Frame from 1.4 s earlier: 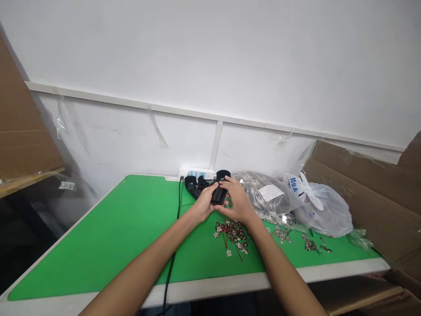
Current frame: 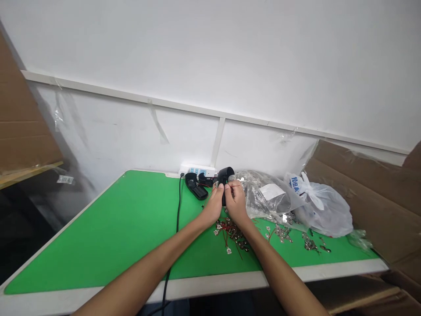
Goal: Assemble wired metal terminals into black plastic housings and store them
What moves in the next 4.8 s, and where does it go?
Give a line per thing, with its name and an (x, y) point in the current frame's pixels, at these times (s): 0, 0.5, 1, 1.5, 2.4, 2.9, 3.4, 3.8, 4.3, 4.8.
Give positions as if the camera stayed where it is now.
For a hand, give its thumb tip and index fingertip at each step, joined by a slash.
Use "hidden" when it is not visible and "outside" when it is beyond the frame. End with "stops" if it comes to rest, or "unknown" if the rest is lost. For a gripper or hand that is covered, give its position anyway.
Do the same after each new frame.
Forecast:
black plastic housing: (224, 182) (223, 181) (221, 186) (222, 189) (219, 180) (229, 183) (223, 199) (227, 186) (218, 193) (217, 194)
left hand: (224, 184)/(226, 185) (225, 184)/(224, 186) (219, 182)/(224, 185) (221, 185)/(225, 187) (215, 176)/(222, 178) (233, 198)/(222, 176) (235, 210)/(221, 187) (233, 199)/(230, 178) (221, 185)/(224, 191) (221, 187)/(222, 188)
right hand: (228, 185)/(226, 191) (225, 186)/(224, 190) (214, 202)/(218, 186) (215, 203)/(219, 189) (216, 194)/(226, 182) (227, 191)/(231, 184) (231, 205)/(232, 195) (231, 193)/(234, 185) (232, 198)/(223, 190) (230, 193)/(220, 189)

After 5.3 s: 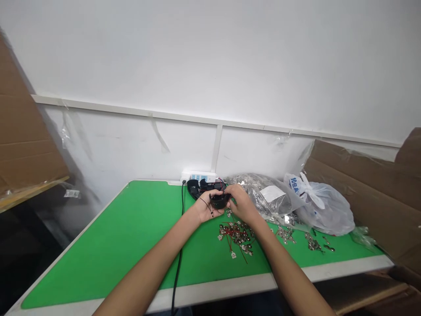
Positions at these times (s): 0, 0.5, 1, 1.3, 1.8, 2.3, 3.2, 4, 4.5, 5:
black plastic housing: (220, 200) (220, 202) (219, 203) (215, 190) (223, 187) (229, 189) (232, 194) (234, 195) (232, 194) (228, 193)
right hand: (232, 199)/(223, 195) (232, 199)/(222, 197) (230, 199)/(221, 198) (231, 194)/(224, 188) (229, 186)/(226, 188) (231, 185)/(230, 188) (234, 187)/(235, 194) (236, 189)/(235, 195) (235, 188)/(235, 193) (230, 187)/(234, 180)

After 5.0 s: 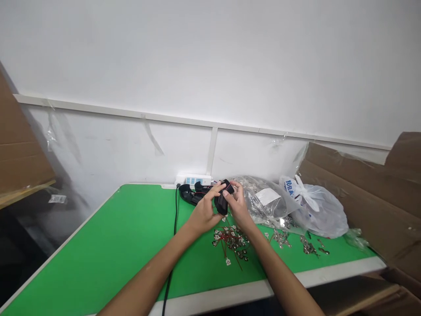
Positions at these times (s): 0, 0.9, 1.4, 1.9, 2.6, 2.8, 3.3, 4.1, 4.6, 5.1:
black plastic housing: (223, 197) (206, 189) (210, 199) (215, 206) (216, 215) (219, 215) (219, 220) (215, 218) stops
wired metal terminal: hidden (224, 216) (226, 207) (226, 209) (226, 200) (227, 187) (220, 196) stops
left hand: (223, 209)/(222, 195) (210, 179)/(205, 179) (211, 182)/(212, 184) (216, 190)/(216, 189) (218, 194)/(218, 198) (219, 194)/(221, 198) (219, 197)/(221, 199) stops
right hand: (225, 191)/(229, 184) (227, 215)/(226, 216) (230, 205)/(228, 207) (229, 206)/(228, 208) (230, 202)/(225, 198) (229, 194)/(226, 187) (223, 199)/(219, 193) (227, 204)/(218, 200) stops

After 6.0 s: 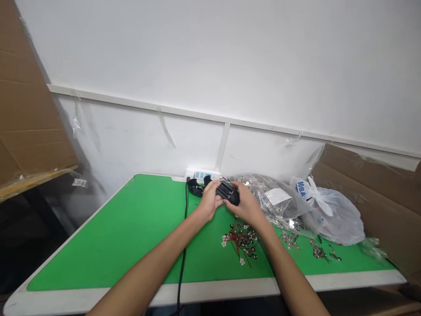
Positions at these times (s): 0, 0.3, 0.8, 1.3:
left hand: (222, 182)/(222, 182) (223, 183)/(224, 186) stops
right hand: (227, 201)/(229, 184) (231, 199)/(229, 182) (225, 199)/(222, 197) (224, 200)/(221, 198)

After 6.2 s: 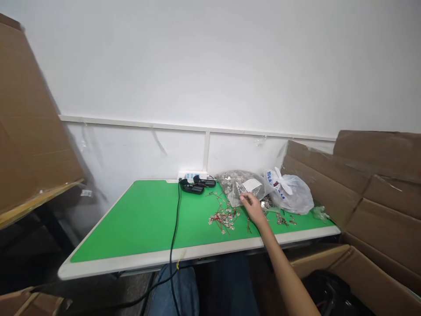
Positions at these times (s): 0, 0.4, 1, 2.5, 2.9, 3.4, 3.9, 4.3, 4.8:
black plastic housing: (191, 187) (191, 187) (195, 186) (200, 194) (199, 196) (195, 197) stops
wired metal terminal: hidden hidden hidden (208, 198) (207, 189) (202, 187) (198, 191) stops
right hand: (241, 197)/(239, 197) (236, 200)/(236, 201) (236, 200)/(236, 202) (212, 200)/(211, 200) (207, 191)/(209, 191) (204, 189)/(204, 188) (200, 192)/(198, 192) stops

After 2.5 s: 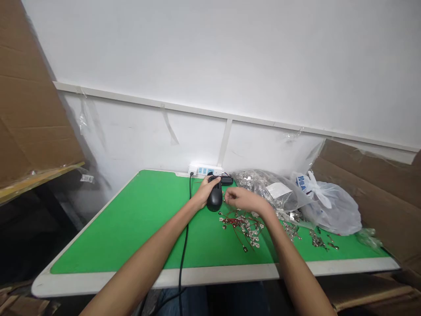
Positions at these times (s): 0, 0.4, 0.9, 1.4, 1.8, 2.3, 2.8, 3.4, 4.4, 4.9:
wired metal terminal: (226, 200) (225, 189) (219, 185) (213, 189) (213, 189) (213, 190) (213, 190) (214, 190) (212, 190) (210, 189)
left hand: (222, 176)/(217, 177) (227, 183)/(222, 181) (214, 178)/(215, 182) (208, 174)/(216, 176) (208, 175)/(216, 175) (210, 176)/(216, 176) (210, 176)/(217, 176) (212, 177)/(218, 176) (208, 176)/(212, 178) (206, 174)/(209, 177)
right hand: (230, 202)/(229, 203) (226, 192)/(227, 191) (221, 188)/(220, 186) (216, 191)/(213, 190) (217, 192)/(212, 192) (217, 194)/(214, 193) (218, 195)/(215, 194) (218, 195)/(215, 196) (215, 192)/(212, 194) (213, 191)/(210, 192)

